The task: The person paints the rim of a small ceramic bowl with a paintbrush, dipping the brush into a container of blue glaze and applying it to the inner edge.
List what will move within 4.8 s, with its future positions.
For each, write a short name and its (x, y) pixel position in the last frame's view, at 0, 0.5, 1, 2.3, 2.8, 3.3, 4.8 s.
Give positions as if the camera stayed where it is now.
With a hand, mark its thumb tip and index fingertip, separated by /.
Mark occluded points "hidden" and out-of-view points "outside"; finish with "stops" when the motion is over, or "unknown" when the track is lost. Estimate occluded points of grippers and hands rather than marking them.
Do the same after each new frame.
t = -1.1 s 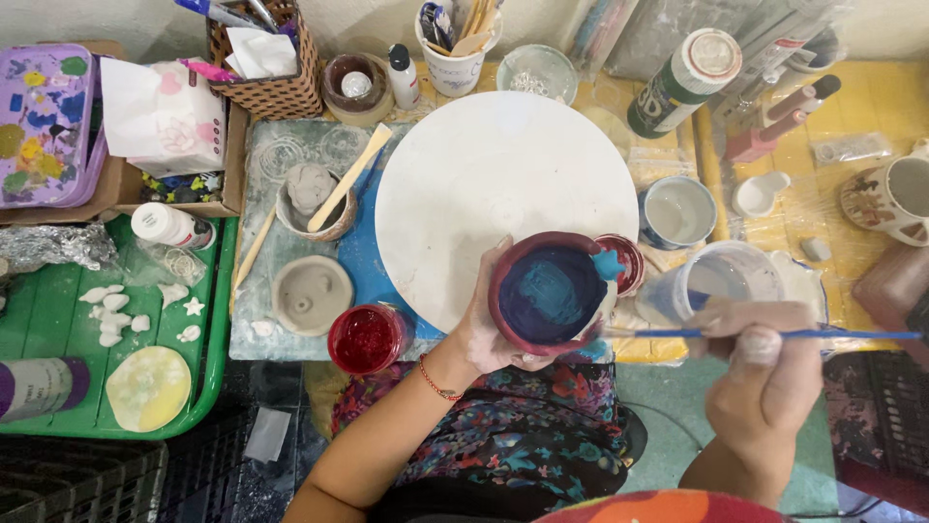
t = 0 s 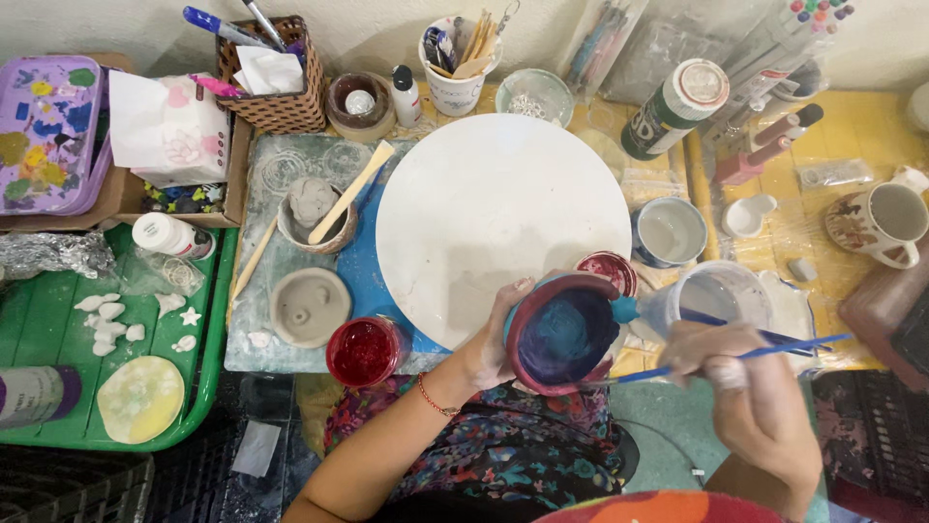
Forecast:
small red and blue ceramic bowl with a star: (563, 333) (559, 330) (563, 334) (537, 294) (540, 291) (543, 292) (557, 315)
blue-handled paintbrush: (718, 360) (769, 331) (738, 335) (595, 441) (592, 429) (618, 431) (735, 446)
left hand: (523, 276)/(594, 289) (517, 268)/(592, 298) (522, 277)/(594, 298) (479, 245)/(574, 278) (481, 243)/(572, 272) (484, 241)/(577, 271) (502, 256)/(587, 276)
right hand: (732, 355)/(704, 355) (768, 326)/(737, 335) (735, 331)/(709, 335) (583, 425)/(590, 422) (585, 418)/(588, 415) (622, 429)/(614, 421) (729, 442)/(731, 413)

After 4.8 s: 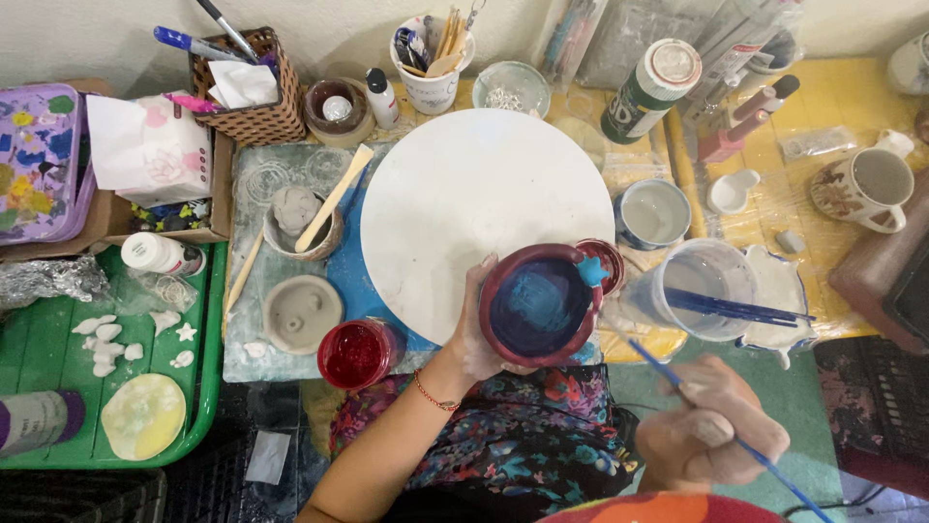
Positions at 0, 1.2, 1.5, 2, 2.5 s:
small red and blue ceramic bowl with a star: (540, 305) (534, 310) (524, 304) (516, 301) (520, 291)
blue-handled paintbrush: (718, 421) (714, 413) (702, 428) (669, 445) (597, 418)
left hand: (481, 251)/(567, 264) (475, 255)/(565, 266) (473, 249)/(554, 259) (466, 249)/(549, 254) (463, 237)/(550, 249)
right hand: (712, 417)/(715, 389) (695, 397)/(711, 378) (706, 429)/(712, 400) (719, 467)/(705, 437) (583, 406)/(594, 402)

